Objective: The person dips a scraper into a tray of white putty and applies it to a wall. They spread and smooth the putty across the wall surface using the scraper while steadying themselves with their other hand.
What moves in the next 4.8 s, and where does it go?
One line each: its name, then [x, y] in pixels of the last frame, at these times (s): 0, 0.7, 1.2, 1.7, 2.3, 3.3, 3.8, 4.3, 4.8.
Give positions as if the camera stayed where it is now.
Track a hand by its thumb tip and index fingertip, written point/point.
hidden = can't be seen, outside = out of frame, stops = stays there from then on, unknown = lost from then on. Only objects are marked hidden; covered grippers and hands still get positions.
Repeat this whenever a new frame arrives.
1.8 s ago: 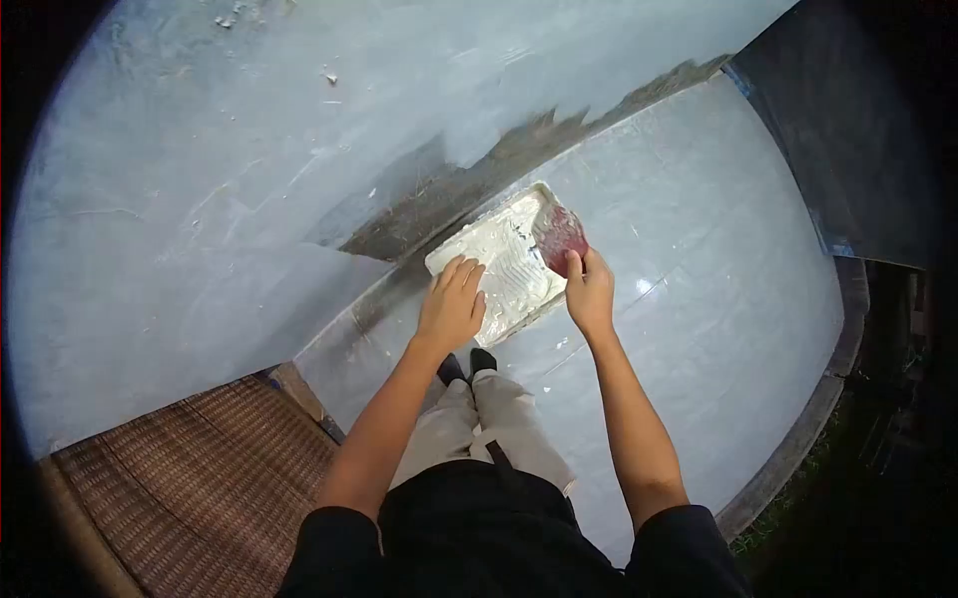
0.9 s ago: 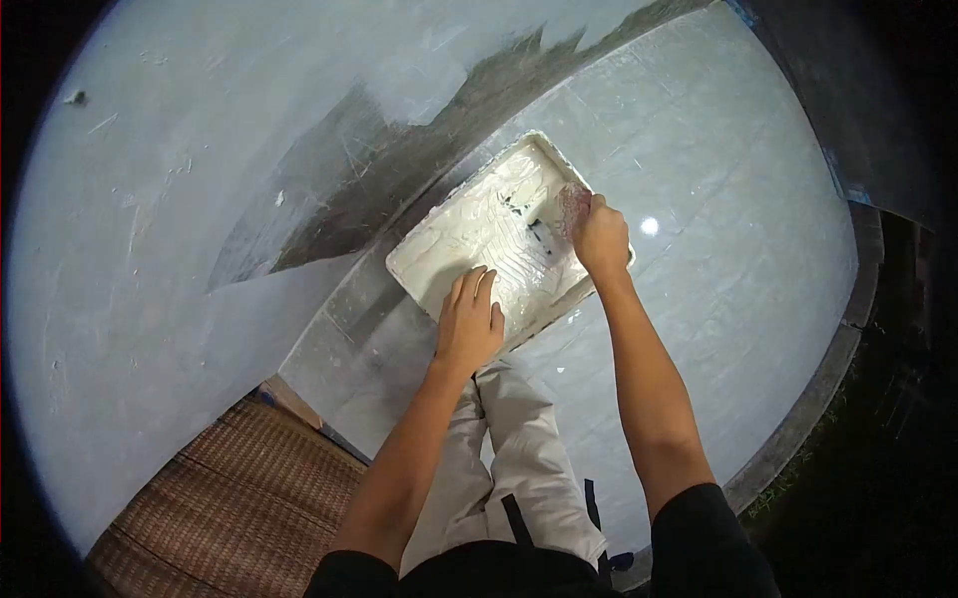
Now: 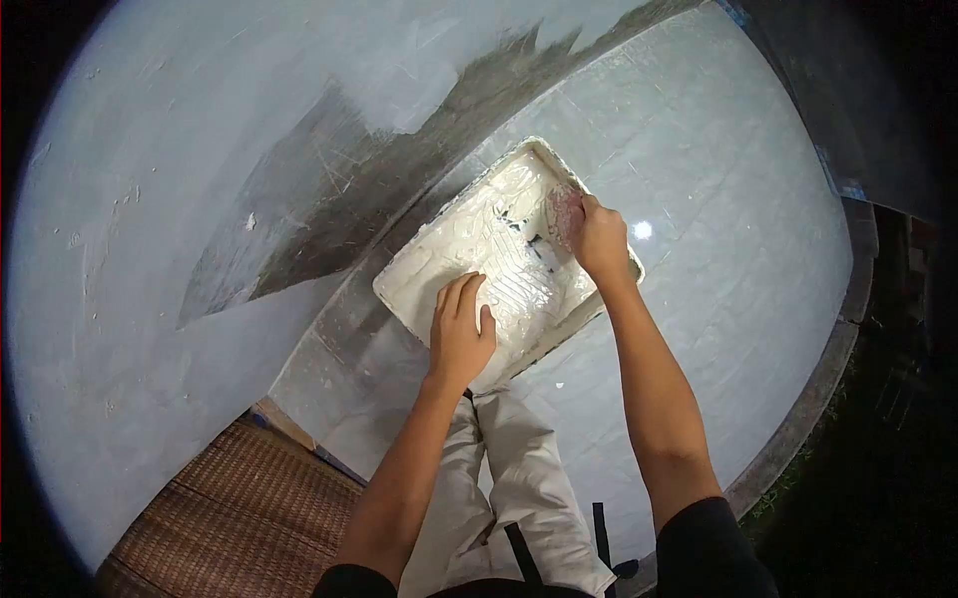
red plastic putty scraper: [564, 214] [547, 235] [561, 275] [647, 490] hidden hidden hidden hidden hidden
left hand: [483, 310]/[482, 276] [458, 320]/[455, 286] [419, 307]/[386, 251] unknown
right hand: [577, 208]/[582, 210] [570, 226]/[570, 244] [575, 300]/[570, 261] [652, 535]/[666, 449] unknown

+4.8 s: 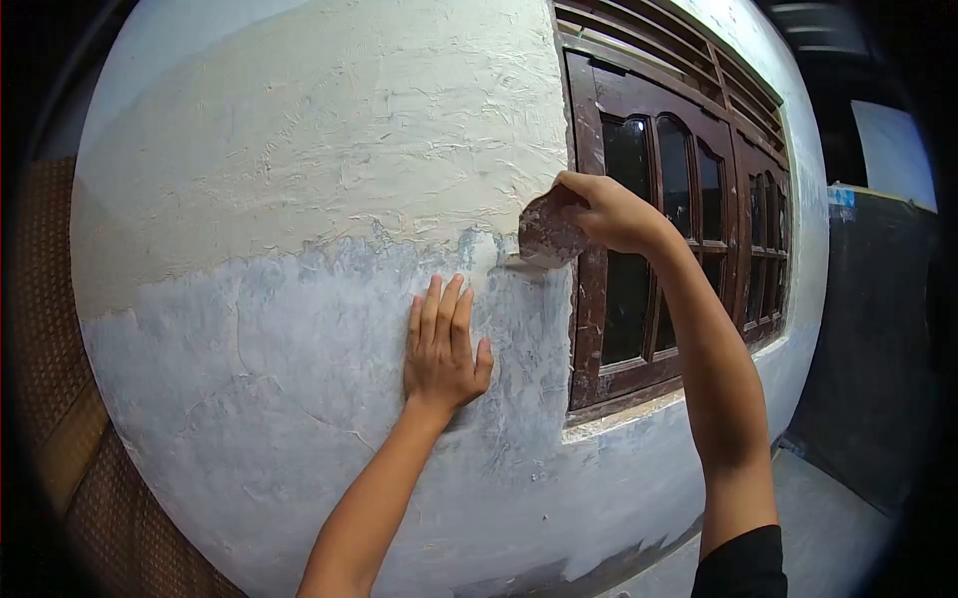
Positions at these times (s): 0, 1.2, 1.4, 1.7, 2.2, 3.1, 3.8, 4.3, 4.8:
red plastic putty scraper: [552, 227] [567, 235] [585, 213] [590, 218] [565, 234] [591, 218] [557, 204] [556, 221] [559, 223]
right hand: [573, 214]/[551, 190] [585, 215]/[579, 204] [600, 202]/[599, 193] [604, 206]/[605, 197] [587, 218]/[587, 206] [606, 208]/[607, 201] [575, 190]/[573, 177] [571, 201]/[571, 185] [577, 202]/[577, 190]

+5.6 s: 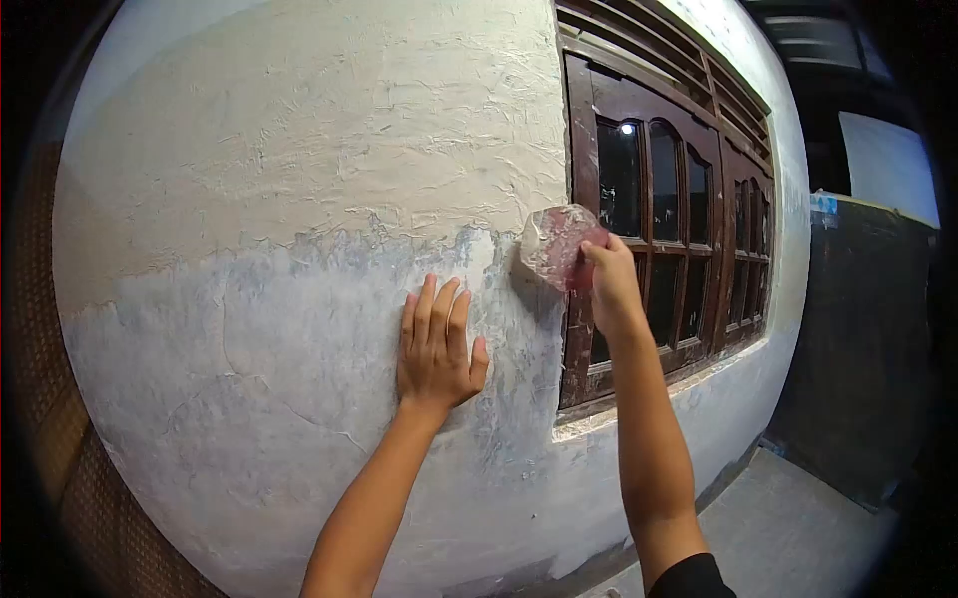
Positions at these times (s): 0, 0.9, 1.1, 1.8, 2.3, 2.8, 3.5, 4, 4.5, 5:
red plastic putty scraper: [561, 247] [547, 264] [560, 265] [590, 260] [484, 271] [469, 279] [492, 318] [495, 213] [502, 207] [508, 203]
left hand: [475, 341]/[465, 294] [475, 342]/[464, 293] [476, 343]/[465, 294] [474, 342]/[463, 293] [460, 342]/[434, 305] [457, 345]/[436, 312] [459, 346]/[435, 316] [465, 346]/[440, 317] stops
right hand: [583, 239]/[576, 227] [571, 260]/[566, 246] [578, 263]/[573, 253] [609, 261]/[611, 257] [488, 317]/[490, 312] [464, 329]/[466, 307] [511, 356]/[509, 344] [522, 192]/[504, 173] [527, 190]/[505, 172] [535, 181]/[517, 162]

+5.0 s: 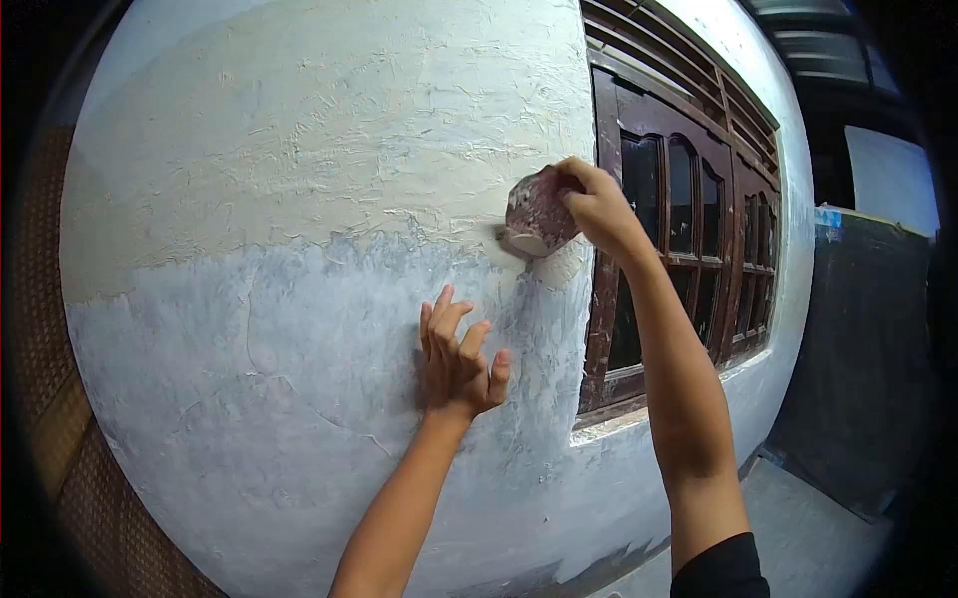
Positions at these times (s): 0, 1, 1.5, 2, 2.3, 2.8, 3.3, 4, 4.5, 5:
red plastic putty scraper: [542, 212] [553, 212] [553, 218] [553, 216] [559, 216] [557, 216] [603, 215] [652, 446] [637, 548] [638, 581]
left hand: [505, 350]/[484, 322] [506, 349]/[484, 319] [506, 349]/[487, 318] [507, 350]/[487, 321] [507, 350]/[487, 320] [506, 349]/[488, 320] [510, 347]/[492, 318] [604, 510]/[610, 500] [578, 579]/[581, 566] outside/[588, 591]
right hand: [569, 193]/[551, 173] [581, 197]/[564, 175] [580, 202]/[563, 180] [575, 201]/[564, 183] [581, 199]/[571, 182] [582, 201]/[573, 184] [630, 206]/[621, 189] [671, 438]/[668, 432] [648, 545]/[648, 542] [645, 577]/[648, 577]

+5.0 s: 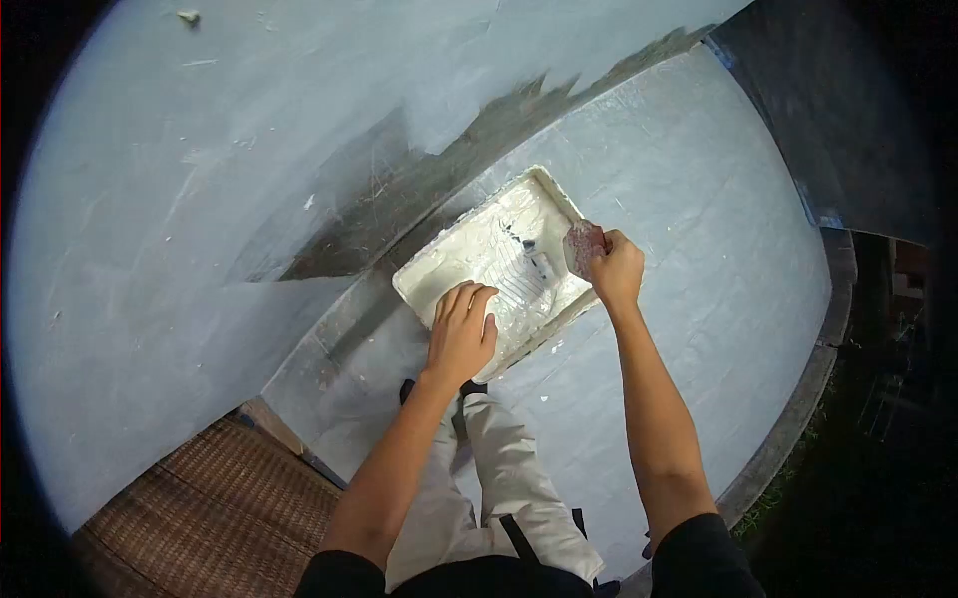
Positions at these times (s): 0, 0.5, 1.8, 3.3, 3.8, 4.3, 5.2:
red plastic putty scraper: [585, 250] [564, 228] [551, 229] hidden hidden hidden hidden
left hand: [489, 319]/[492, 289] [496, 298]/[492, 272] unknown
right hand: [597, 245]/[602, 242] [573, 223]/[576, 227] [568, 223]/[565, 214] unknown

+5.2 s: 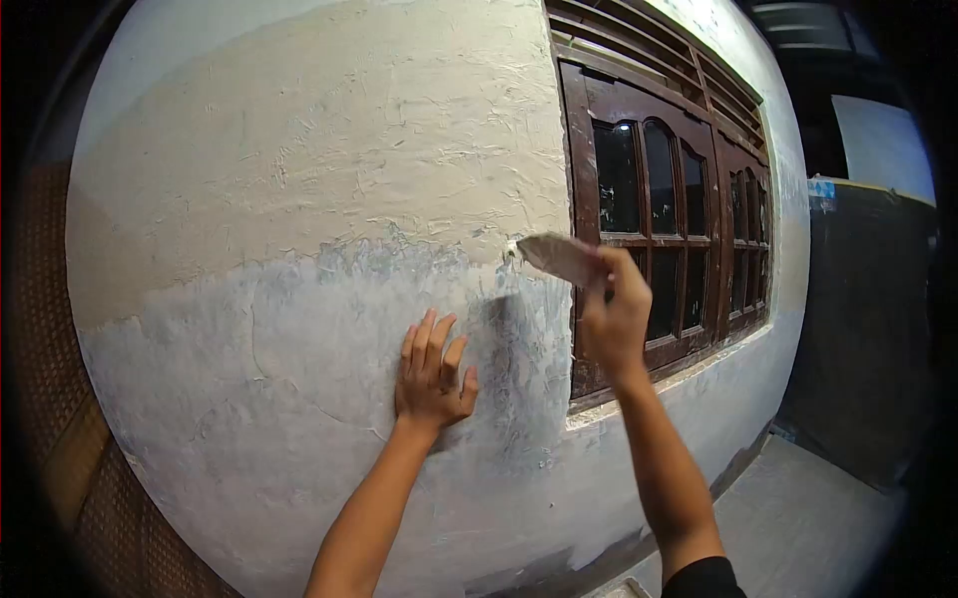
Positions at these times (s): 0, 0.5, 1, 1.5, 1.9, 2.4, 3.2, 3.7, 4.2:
red plastic putty scraper: [561, 259] [539, 227] [556, 206] [541, 222] [546, 202] [530, 208] [518, 195] stops
right hand: [596, 268]/[594, 255] [561, 210]/[553, 192] [577, 199]/[571, 181] [561, 207]/[554, 189] [567, 187]/[558, 169] [544, 182]/[524, 165] [535, 177]/[519, 161] [534, 182]/[514, 165] [534, 178]/[511, 163]

